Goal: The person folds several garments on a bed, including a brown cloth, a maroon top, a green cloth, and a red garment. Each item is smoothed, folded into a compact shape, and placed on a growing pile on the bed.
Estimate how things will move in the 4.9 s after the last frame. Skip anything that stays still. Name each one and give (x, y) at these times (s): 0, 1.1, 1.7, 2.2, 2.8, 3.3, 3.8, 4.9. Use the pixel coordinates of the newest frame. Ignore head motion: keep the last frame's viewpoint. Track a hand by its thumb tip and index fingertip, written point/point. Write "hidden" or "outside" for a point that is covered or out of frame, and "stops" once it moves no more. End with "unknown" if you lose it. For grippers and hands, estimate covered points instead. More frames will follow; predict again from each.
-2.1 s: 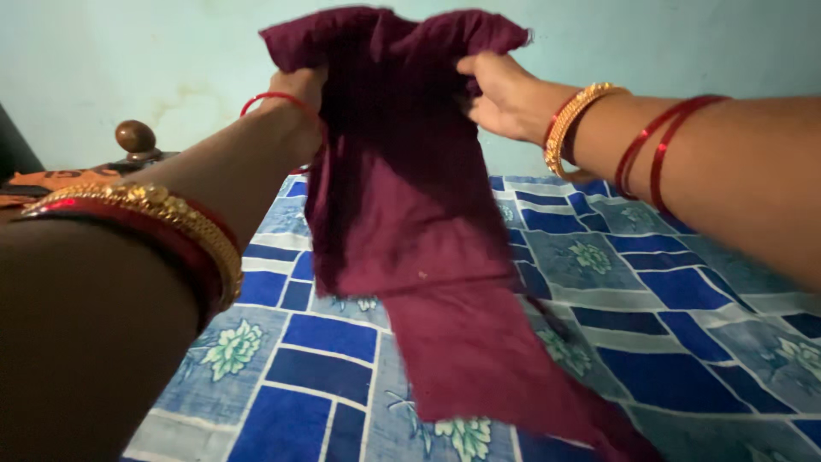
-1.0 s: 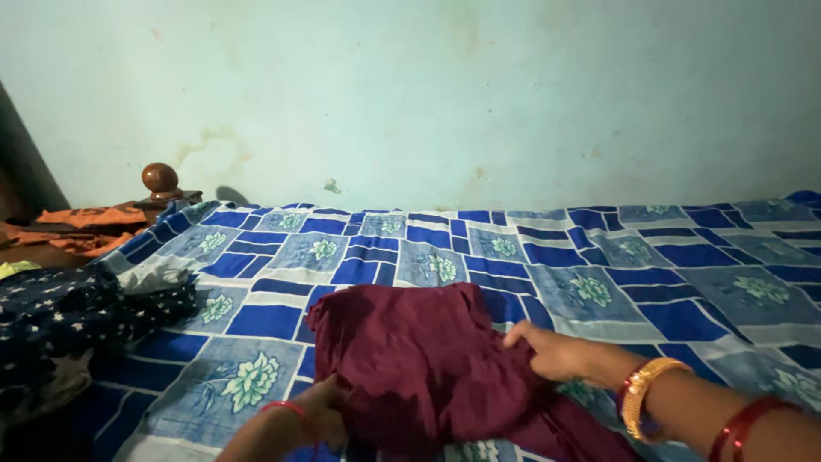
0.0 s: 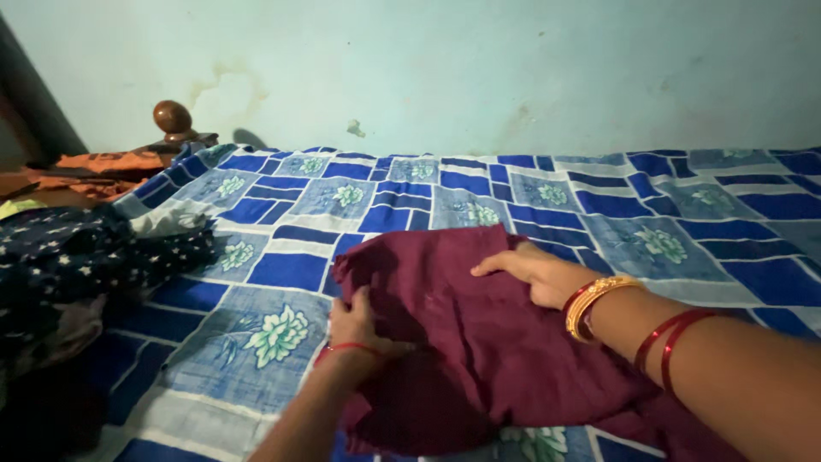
maroon top: (462, 336) (526, 207) hidden hidden hidden outside (646, 219) (665, 430)
left hand: (413, 352)/(364, 281) outside unknown
right hand: (528, 294)/(472, 267) outside unknown

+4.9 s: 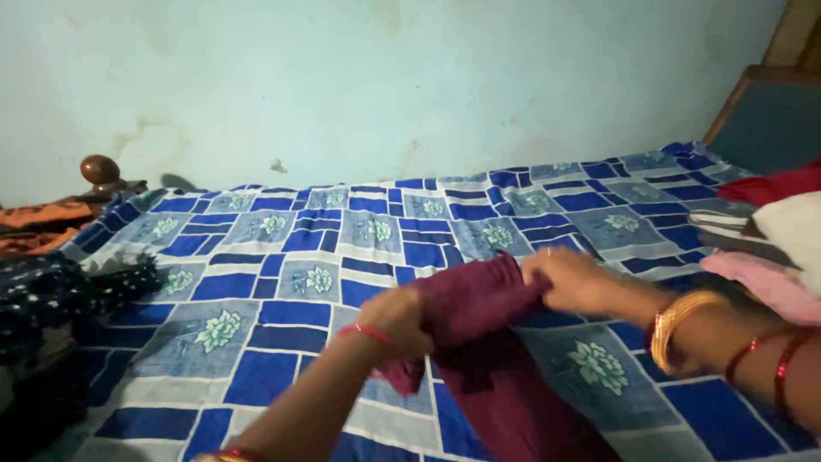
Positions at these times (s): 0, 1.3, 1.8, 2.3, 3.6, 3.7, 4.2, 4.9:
maroon top: (477, 327) (488, 358) (488, 358) (488, 358) (488, 358) (488, 358) (488, 358) (503, 383)
left hand: (424, 344)/(423, 324) (483, 451)/(465, 394) (488, 453)/(469, 397) (489, 453)/(470, 398) (487, 453)/(469, 399) (487, 452)/(469, 399) (487, 455)/(471, 400) outside
right hand: (548, 295)/(530, 281) (486, 408)/(491, 363) (490, 414)/(492, 369) (490, 414)/(493, 370) (491, 415)/(495, 373) (491, 417)/(494, 372) (492, 420)/(494, 375) (623, 460)/(610, 435)

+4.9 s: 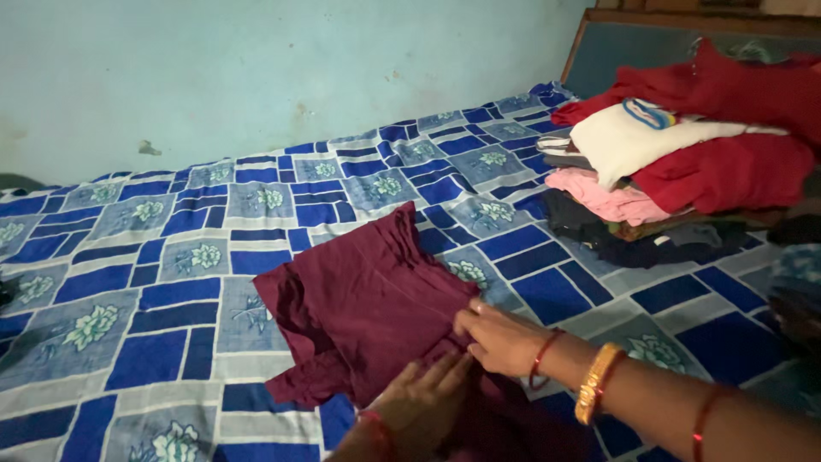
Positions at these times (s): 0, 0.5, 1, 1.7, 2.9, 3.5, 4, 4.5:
maroon top: (378, 314) (372, 317) (373, 321) (370, 315) (363, 319) stops
left hand: (453, 413)/(469, 375) (444, 422)/(444, 372) (453, 422)/(455, 369) (457, 453)/(467, 411) outside/(476, 419) (372, 251)/(350, 246) (316, 315)/(243, 322) (321, 304)/(254, 296)
right hand: (473, 349)/(465, 334) (487, 430)/(492, 386) (500, 420)/(494, 387) outside/(480, 428) outside (399, 283)/(405, 234) (375, 339)/(367, 315) (409, 298)/(444, 258)

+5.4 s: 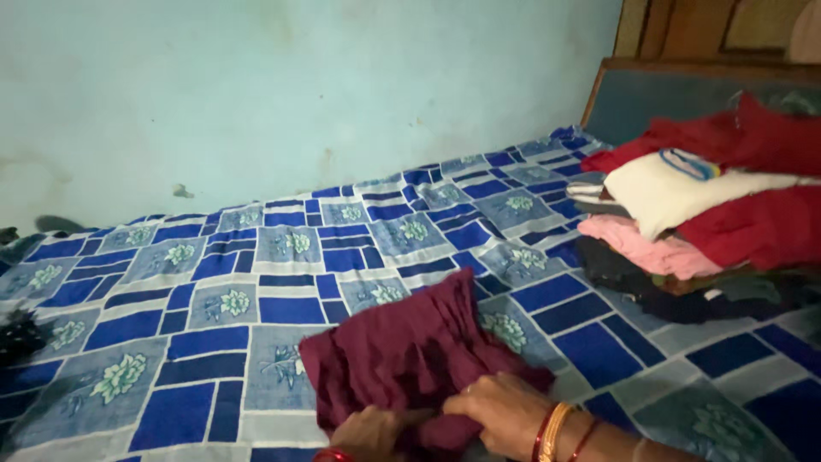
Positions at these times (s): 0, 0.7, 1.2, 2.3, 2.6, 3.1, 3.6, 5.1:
maroon top: (410, 366) (385, 354) (384, 352) (398, 357) (413, 332) (536, 236) outside outside
left hand: (406, 456)/(429, 413) (332, 345)/(315, 337) (338, 330)/(313, 329) (354, 349)/(342, 348) (365, 306)/(352, 322) (460, 198)/(422, 226) outside/(819, 158) outside
right hand: (489, 426)/(454, 415) (401, 306)/(401, 297) (401, 304)/(394, 294) (443, 323)/(463, 328) (464, 299)/(464, 316) (588, 195)/(582, 206) outside outside

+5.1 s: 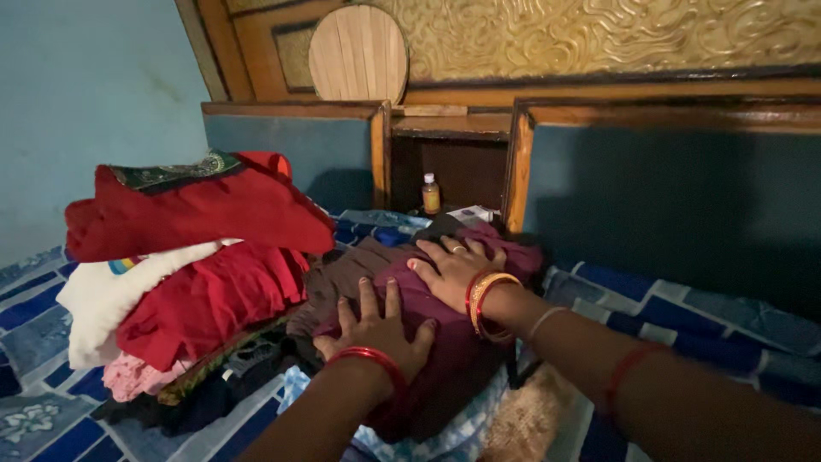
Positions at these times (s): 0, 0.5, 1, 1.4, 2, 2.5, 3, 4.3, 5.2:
maroon top: (436, 314) (420, 306) stops
left hand: (434, 328)/(390, 281) (321, 376)/(315, 270) unknown
right hand: (413, 267)/(423, 242) (323, 291)/(288, 240) unknown

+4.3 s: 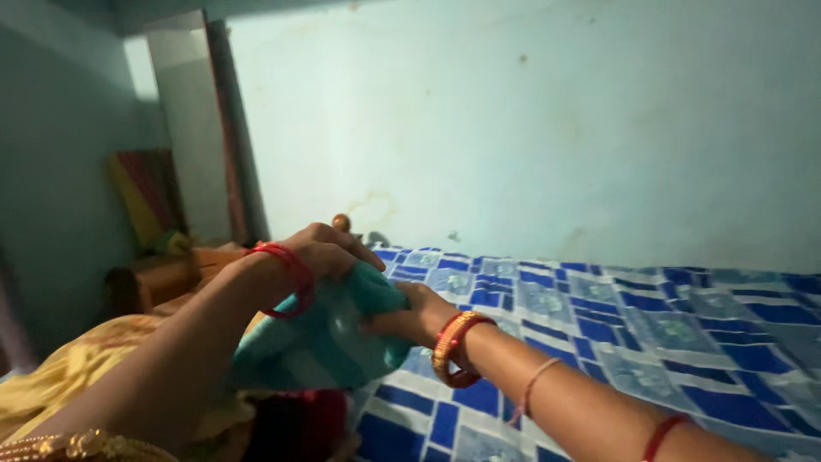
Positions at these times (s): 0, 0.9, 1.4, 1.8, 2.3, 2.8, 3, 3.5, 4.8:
teal green striped cloth: (327, 334) (639, 357) (650, 423) outside outside outside (662, 438) (640, 452) outside
left hand: (343, 272)/(374, 265) (579, 292)/(574, 268) (580, 439)/(583, 418) outside outside outside (612, 399)/(579, 380) outside/(575, 406) outside
right hand: (366, 328)/(367, 304) (643, 294)/(630, 256) outside/(660, 439) outside outside outside (691, 426)/(677, 429) (665, 457)/(688, 427) outside

